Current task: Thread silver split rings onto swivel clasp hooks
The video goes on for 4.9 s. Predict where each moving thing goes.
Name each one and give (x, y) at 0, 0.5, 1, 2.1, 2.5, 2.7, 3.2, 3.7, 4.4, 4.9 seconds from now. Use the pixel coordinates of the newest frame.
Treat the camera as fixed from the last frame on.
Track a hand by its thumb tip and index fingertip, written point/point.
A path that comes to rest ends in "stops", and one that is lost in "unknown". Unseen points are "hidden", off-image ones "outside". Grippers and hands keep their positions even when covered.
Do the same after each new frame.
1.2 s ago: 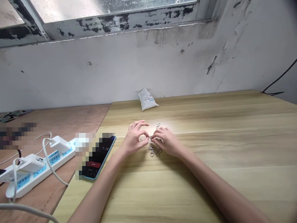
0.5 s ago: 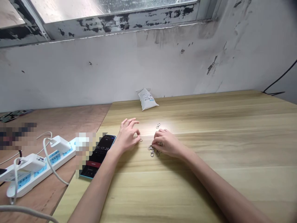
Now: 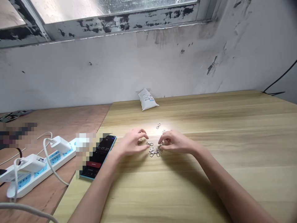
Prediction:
silver swivel clasp hook: (160, 146) (164, 140) (164, 136) hidden hidden hidden hidden hidden hidden hidden
silver swivel clasp hook: hidden (153, 149) (155, 149) (152, 135) (153, 137) (153, 138) (152, 136) (153, 133) (154, 135) (152, 133)
left hand: (148, 146)/(149, 142) (155, 154)/(160, 149) (156, 151)/(159, 152) (150, 137)/(151, 134) (152, 138)/(153, 139) (152, 139)/(152, 140) (151, 137)/(152, 140) (154, 132)/(154, 136) (151, 135)/(152, 136) (148, 135)/(148, 136)
right hand: (163, 147)/(160, 147) (168, 142)/(163, 144) (162, 136)/(161, 136) (154, 134)/(157, 133) (153, 136)/(154, 132) (153, 136)/(153, 132) (153, 138)/(151, 139) (156, 135)/(154, 137) (154, 133)/(153, 131) (154, 135)/(154, 129)

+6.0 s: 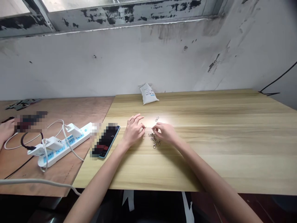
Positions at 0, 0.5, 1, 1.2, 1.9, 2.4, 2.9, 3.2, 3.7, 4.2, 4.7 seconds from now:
silver swivel clasp hook: (153, 129) (163, 126) (163, 126) (163, 126) (163, 126) hidden hidden hidden hidden hidden hidden
silver swivel clasp hook: hidden (151, 133) (151, 133) (151, 132) (151, 132) (151, 131) (150, 129) (149, 131) (150, 135) (156, 130) (162, 124)
left hand: (145, 129)/(146, 130) (148, 134)/(148, 135) (150, 134)/(149, 136) (149, 132)/(149, 135) (149, 131)/(150, 132) (150, 130)/(152, 130) (148, 129)/(148, 131) (147, 130)/(147, 131) (142, 131)/(143, 130) (145, 131)/(148, 128) (147, 133)/(147, 129)
right hand: (154, 130)/(153, 132) (152, 134)/(152, 135) (152, 132)/(153, 133) (152, 132)/(153, 133) (152, 132)/(152, 132) (151, 133)/(152, 135) (154, 130)/(150, 131) (151, 134)/(148, 136) (151, 137)/(151, 137) (153, 133)/(150, 130) (164, 122)/(161, 123)

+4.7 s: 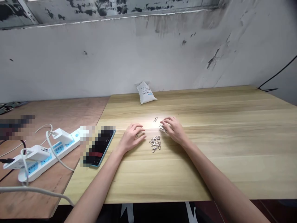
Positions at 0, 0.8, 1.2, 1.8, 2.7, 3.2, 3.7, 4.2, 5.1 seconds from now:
silver swivel clasp hook: (155, 120) (155, 120) (155, 120) (155, 120) (158, 118) (155, 120) (150, 129) (152, 129) (153, 130)
left hand: (145, 136)/(145, 132) (156, 122)/(156, 121) (153, 119)/(153, 121) (142, 122)/(144, 119) (155, 118)/(155, 120) (154, 120)/(155, 122) (149, 128)/(152, 132) (151, 129)/(154, 132) (152, 129)/(156, 130)
right hand: (163, 123)/(160, 125) (161, 126)/(159, 125) (161, 126)/(159, 125) (161, 126)/(159, 126) (162, 123)/(160, 123) (159, 124)/(157, 119) (152, 131)/(151, 134) (154, 131)/(154, 137) (155, 132)/(154, 136)

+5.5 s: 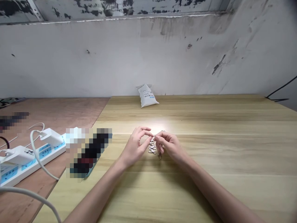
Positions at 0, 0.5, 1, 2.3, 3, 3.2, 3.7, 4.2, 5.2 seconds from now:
silver swivel clasp hook: (155, 138) (155, 139) (154, 139) (152, 137) (150, 140) (155, 137) (164, 133) hidden hidden
silver swivel clasp hook: hidden hidden hidden hidden hidden hidden hidden (161, 136) (153, 139)
silver split ring: hidden hidden hidden (149, 137) (148, 140) (145, 135) (137, 136) hidden hidden
left hand: (152, 138)/(154, 138) (151, 140)/(156, 141) (150, 140)/(154, 142) (148, 138)/(150, 139) (148, 139)/(149, 141) (143, 136)/(144, 137) (135, 136)/(136, 138) (149, 145)/(149, 145) (153, 138)/(154, 137)
right hand: (155, 136)/(155, 143) (155, 137)/(157, 145) (155, 138)/(156, 145) (155, 139)/(153, 140) (154, 145)/(147, 146) (156, 144)/(148, 144) (166, 132)/(165, 129) (165, 137)/(164, 137) (153, 140)/(156, 140)

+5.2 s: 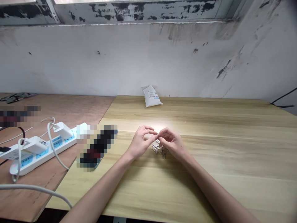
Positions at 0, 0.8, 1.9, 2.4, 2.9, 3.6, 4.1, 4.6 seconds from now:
silver swivel clasp hook: (158, 136) (157, 137) (151, 141) (165, 137) hidden hidden hidden hidden
silver swivel clasp hook: hidden hidden hidden hidden (166, 138) (168, 144) (168, 146) (168, 140)
left hand: (158, 136)/(159, 135) (156, 138)/(157, 139) (151, 138)/(151, 138) (139, 134)/(140, 135) (143, 134)/(144, 135) (146, 135)/(146, 137) (146, 136)/(147, 137) (148, 136)/(149, 138)
right hand: (158, 137)/(160, 137) (159, 137)/(157, 138) (155, 143)/(150, 147) (167, 136)/(165, 136) (171, 140)/(170, 140) (174, 145)/(169, 144) (175, 146)/(174, 146) (173, 146)/(174, 147)

